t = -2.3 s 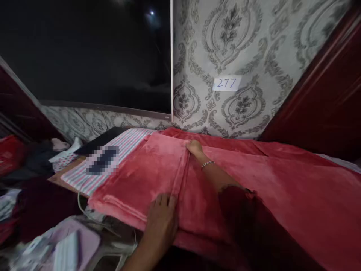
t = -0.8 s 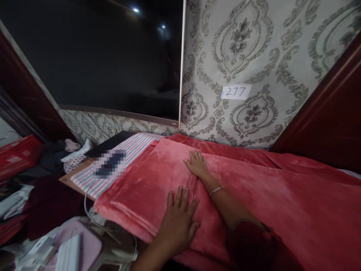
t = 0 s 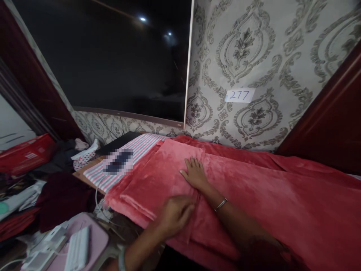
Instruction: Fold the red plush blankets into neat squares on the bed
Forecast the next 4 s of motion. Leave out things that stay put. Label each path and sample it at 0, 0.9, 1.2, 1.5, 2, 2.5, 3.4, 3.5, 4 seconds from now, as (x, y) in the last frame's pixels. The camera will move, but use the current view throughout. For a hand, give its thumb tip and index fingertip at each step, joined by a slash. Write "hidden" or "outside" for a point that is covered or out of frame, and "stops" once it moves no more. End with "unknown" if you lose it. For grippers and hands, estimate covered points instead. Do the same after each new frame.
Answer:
left hand: (192, 204)/(198, 204) (170, 172)/(168, 159) (170, 172)/(164, 157) (170, 175)/(166, 161) (170, 174)/(169, 160) (170, 175)/(165, 158) (167, 171)/(162, 153) (168, 172)/(165, 155) (163, 174)/(163, 162)
right hand: (180, 171)/(186, 160) (180, 171)/(186, 160) (179, 164)/(176, 154) (177, 163)/(175, 155) (191, 157)/(194, 150) (169, 154)/(169, 148) (163, 177)/(160, 167) (173, 175)/(174, 163) (169, 185)/(170, 170)

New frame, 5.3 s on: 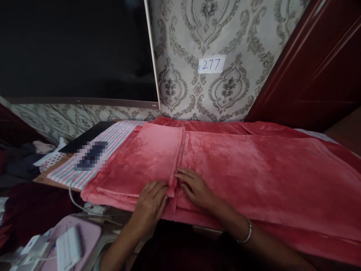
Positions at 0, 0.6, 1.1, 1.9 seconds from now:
red plush blanket: (214, 175) (211, 175) (207, 175) (207, 175)
left hand: (164, 195)/(172, 189) (166, 208)/(176, 200) (145, 177)/(141, 162) (139, 170)/(141, 163)
right hand: (183, 184)/(173, 176) (160, 175)/(162, 153) (163, 176)/(166, 157) (160, 176)/(164, 156)

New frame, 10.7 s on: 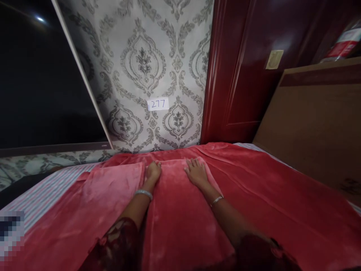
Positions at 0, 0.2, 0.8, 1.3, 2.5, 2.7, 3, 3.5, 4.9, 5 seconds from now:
red plush blanket: (149, 211) (147, 210) (146, 214) (148, 211) (148, 211) (146, 211) (146, 212) (145, 215) (146, 221) (146, 221)
right hand: (185, 166)/(187, 160) (186, 169)/(187, 162) (186, 168)/(188, 161) (234, 216)/(225, 195) (255, 258)/(238, 216) (255, 258)/(237, 219) (256, 259)/(236, 228) (257, 264)/(239, 238) (187, 170)/(190, 162) (188, 172)/(190, 163)

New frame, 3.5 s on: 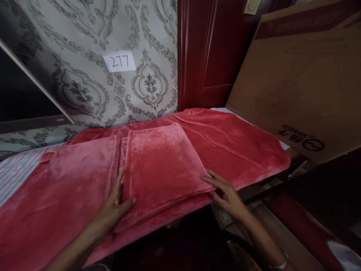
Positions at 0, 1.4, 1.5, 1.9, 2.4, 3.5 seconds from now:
left hand: (136, 192)/(124, 169) (149, 143)/(143, 135) (150, 144)/(143, 136) (151, 144)/(144, 138) (117, 160)/(114, 153) (121, 149)/(118, 142)
right hand: (212, 190)/(202, 178) (163, 138)/(165, 131) stops

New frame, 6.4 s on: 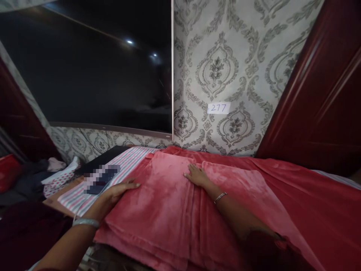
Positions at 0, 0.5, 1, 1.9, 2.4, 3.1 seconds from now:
red plush blanket: (195, 207) (189, 209) (196, 210) (230, 214) (232, 215) (242, 212)
left hand: (142, 184)/(141, 179) (147, 190)/(147, 177) (139, 197)/(141, 183) (212, 168)/(207, 160) unknown
right hand: (185, 174)/(187, 167) (154, 164)/(141, 164) (171, 156)/(164, 157) (254, 176)/(249, 167) (267, 186)/(263, 171) (297, 230)/(296, 202)

